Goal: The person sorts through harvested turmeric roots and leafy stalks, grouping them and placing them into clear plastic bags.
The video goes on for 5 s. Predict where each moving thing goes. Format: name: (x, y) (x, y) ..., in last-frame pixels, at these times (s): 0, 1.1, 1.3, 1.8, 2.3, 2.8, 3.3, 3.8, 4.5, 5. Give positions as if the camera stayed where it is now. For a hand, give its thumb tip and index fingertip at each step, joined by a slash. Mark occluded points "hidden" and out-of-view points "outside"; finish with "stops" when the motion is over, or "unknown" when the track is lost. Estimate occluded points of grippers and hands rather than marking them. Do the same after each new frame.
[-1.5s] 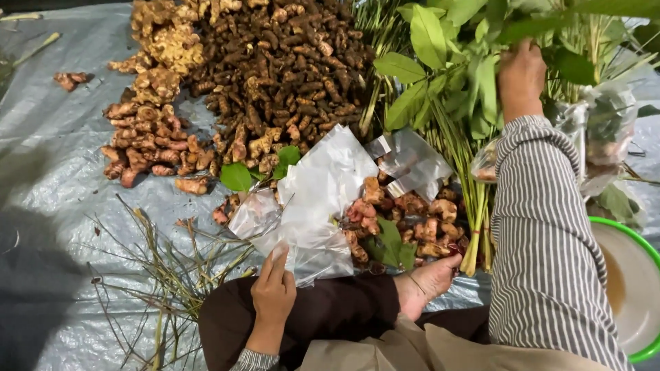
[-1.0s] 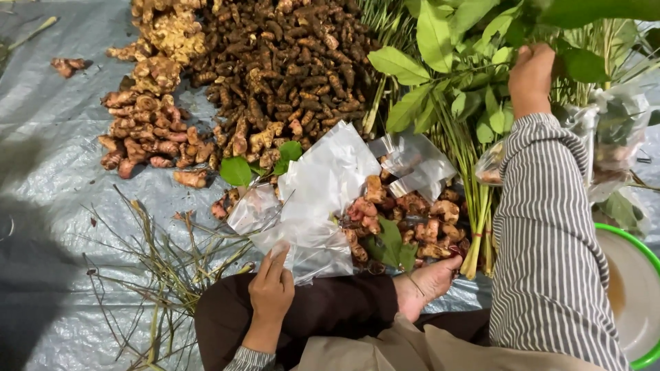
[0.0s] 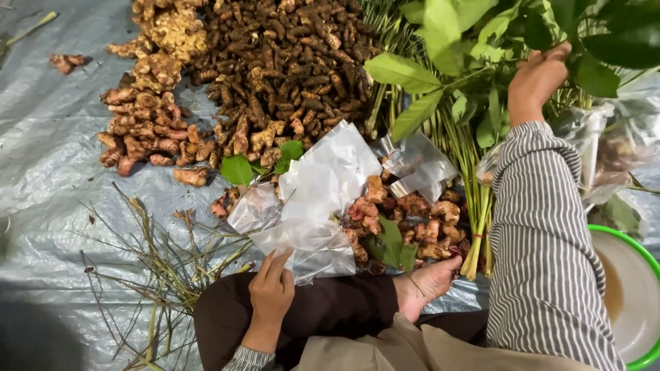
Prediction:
clear plastic bag: (307, 250) (308, 251) (308, 249) (306, 247) (306, 247) (306, 248) (303, 256) (309, 267) (304, 279) (273, 258)
large leafy branch: (493, 64) (485, 64) (479, 62) (480, 63) (488, 69) (487, 66) (476, 89) stops
left hand: (281, 269)/(289, 252) (280, 268)/(287, 249) (280, 268)/(286, 248) (280, 264)/(285, 246) (280, 265)/(287, 246) (281, 265)/(287, 246) (271, 270)/(282, 251) (289, 307)/(305, 291) (261, 288)/(264, 263) (233, 278)/(225, 248)
right hand: (566, 47)/(540, 45) (509, 71)/(512, 63) (487, 71)/(518, 51) (484, 70)/(499, 56) (509, 72)/(521, 60) (524, 68)/(530, 51) (436, 177)/(427, 169) (327, 299)/(321, 280) (420, 239)/(422, 218) (414, 254)/(430, 233)

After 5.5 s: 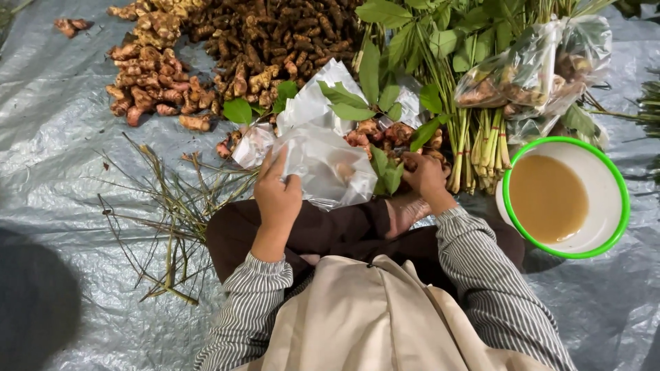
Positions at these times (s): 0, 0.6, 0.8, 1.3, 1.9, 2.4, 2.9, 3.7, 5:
clear plastic bag: (325, 168) (352, 177) (363, 177) (347, 170) (353, 178) (290, 140) (308, 147) (329, 145) (366, 168)
bunch of loose dark green leaves: (386, 172) (386, 172) (386, 172) (386, 172) (386, 172) (380, 164) (432, 121) (431, 131) (431, 131)
reddish knobby root: (425, 163) (408, 144) (408, 152) (370, 167) (353, 176) (333, 165) (306, 150) (317, 148) (367, 167)
left hand: (289, 178)/(285, 148) (320, 181)/(320, 150) (336, 179)/(336, 149) (355, 187)/(360, 155) (323, 179)/(324, 148) (281, 158)/(268, 116) (286, 157)/(277, 116) (312, 145)/(303, 108) (342, 176)/(349, 158)
right hand: (402, 173)/(405, 155) (439, 136)/(436, 118) (482, 147)/(426, 120) (369, 156)/(376, 143) (335, 195)/(337, 173) (377, 177)/(377, 156) (429, 126)/(428, 121) (412, 141)/(411, 135) (382, 149)/(384, 144)

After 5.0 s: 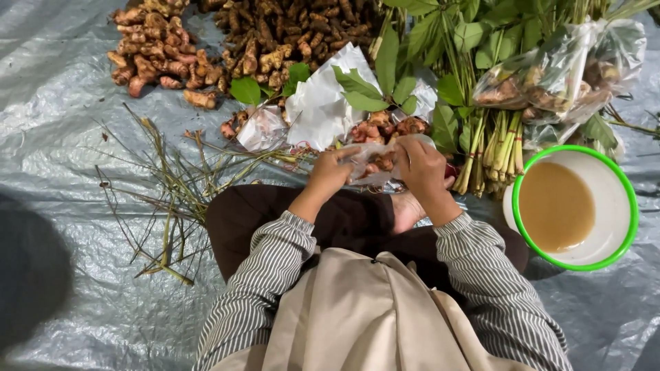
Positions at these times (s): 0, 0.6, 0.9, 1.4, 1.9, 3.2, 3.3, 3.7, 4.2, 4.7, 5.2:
clear plastic bag: (376, 163) (366, 169) (370, 172) (371, 179) (372, 174) (387, 183) (384, 182) (396, 189) (406, 172) stops
reddish knobby root: (378, 163) (369, 171) (371, 173) (374, 182) (376, 173) (387, 194) (385, 195) hidden hidden hidden hidden
pale yellow ginger root: (274, 59) (274, 59) (274, 59) (274, 59) (277, 58) (329, 90) (344, 106) (383, 162) (384, 194) (395, 192) (397, 197)
left hand: (352, 169)/(360, 152) (345, 177)/(352, 159) (344, 176)/(353, 160) (296, 97)/(295, 89) (294, 77)/(266, 57) (309, 88)/(324, 100) (322, 107)/(336, 117) (384, 175)/(382, 157) (390, 178)/(376, 192) (404, 172)/(389, 189) (406, 183)/(392, 193)
right hand: (395, 145)/(397, 140) (390, 147)/(384, 143) (407, 151)/(401, 146) (396, 152)/(397, 150) (398, 148)/(397, 144) (399, 148)/(401, 143) (401, 149)/(403, 137) (388, 168)/(394, 156) (387, 191)/(392, 191) (401, 184)/(402, 183) (405, 191)/(407, 187)

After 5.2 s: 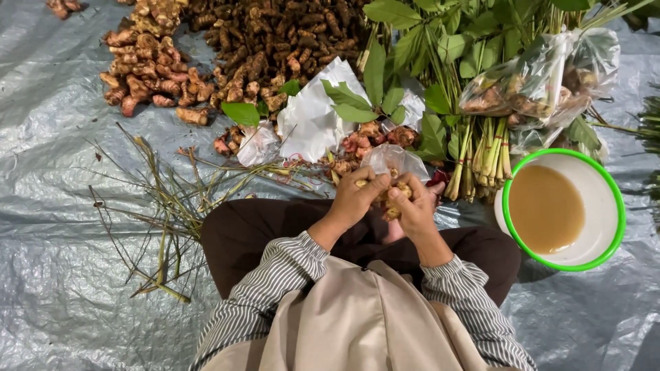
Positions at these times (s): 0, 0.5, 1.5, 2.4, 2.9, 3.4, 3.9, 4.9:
clear plastic bag: (394, 170) (383, 175) (364, 194) (366, 192) (364, 191) (365, 191) (354, 191) (350, 180)
small sprig of green leaves: (367, 95) (367, 95) (367, 95) (367, 95) (367, 95) (367, 90) (366, 96) (339, 175)
pale yellow ginger root: (385, 194) (385, 180) (362, 198) (352, 186) (351, 181) (347, 182) (345, 182) hidden
left hand: (392, 179)/(380, 190) (385, 183)/(373, 168) (315, 198)/(307, 189) (337, 192)/(328, 159) (339, 201)/(325, 156) (338, 193)/(331, 146) (337, 195)/(331, 146) (335, 174)/(313, 129)
right hand: (393, 188)/(395, 185) (380, 187)/(390, 176) (369, 210)/(373, 199) (396, 172)/(392, 159) (444, 154)/(455, 151) (396, 100)/(397, 87) (381, 121)/(373, 114) (351, 186)/(344, 182)

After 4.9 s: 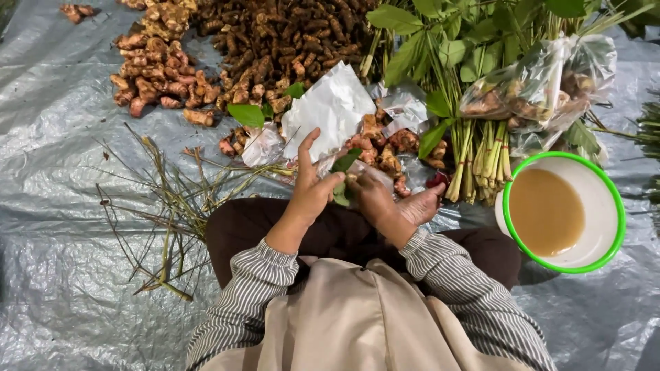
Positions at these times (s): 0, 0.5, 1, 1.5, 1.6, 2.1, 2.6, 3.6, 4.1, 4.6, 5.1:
small sprig of green leaves: (343, 175) (339, 181) (340, 184) (344, 185) (345, 185) (344, 187) (342, 187) (351, 189) (357, 190) (365, 180) (354, 177)
small bunch of lemongrass stalks: (459, 134) (459, 134) (460, 128) (462, 126) (463, 126) (454, 147) (464, 111) (269, 134) (320, 135) (297, 116) (291, 108)
left hand: (340, 174)/(319, 129) (332, 174)/(338, 170) (321, 171)/(331, 158) (326, 175)/(340, 161) (326, 174)/(340, 161) (329, 174)/(339, 162) (320, 176)/(340, 139) (332, 161)/(331, 160) (356, 167)/(335, 182) (350, 158)/(343, 154) (341, 148)/(329, 149)
right hand: (355, 186)/(348, 182) (352, 186)/(345, 178) (440, 151)/(450, 134) (457, 160)/(474, 142) (456, 156)/(468, 149) (447, 181)/(426, 174) (362, 153)/(351, 156) (377, 206)/(390, 196) (368, 195)/(378, 201) (371, 194)/(394, 188) (371, 178)/(369, 167)

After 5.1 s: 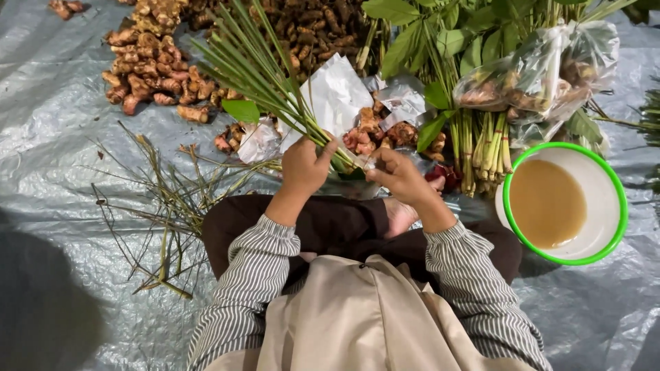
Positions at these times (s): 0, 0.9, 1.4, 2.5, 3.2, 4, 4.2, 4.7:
clear plastic bag: (356, 173) (337, 171) (345, 182) (354, 178) stops
small sprig of green leaves: (353, 173) (331, 169) hidden hidden hidden hidden (354, 160) (358, 159)
small bunch of lemongrass stalks: (287, 103) (284, 104) (265, 123) (291, 110) (282, 120) (310, 104) (302, 104) (316, 101)
left hand: (339, 145)/(328, 145) (308, 156)/(302, 134) (349, 180)/(339, 173) (344, 167)/(351, 150) (345, 175)/(348, 143) (359, 175)/(347, 171) (351, 160)/(341, 174) (346, 177)/(338, 184)
right hand: (370, 175)/(368, 164) (345, 170)/(343, 165) (340, 161)/(331, 159) (351, 172)/(352, 166) (352, 173)/(357, 168) (361, 173)/(360, 171) (362, 173)/(362, 167) (375, 161)/(375, 162)

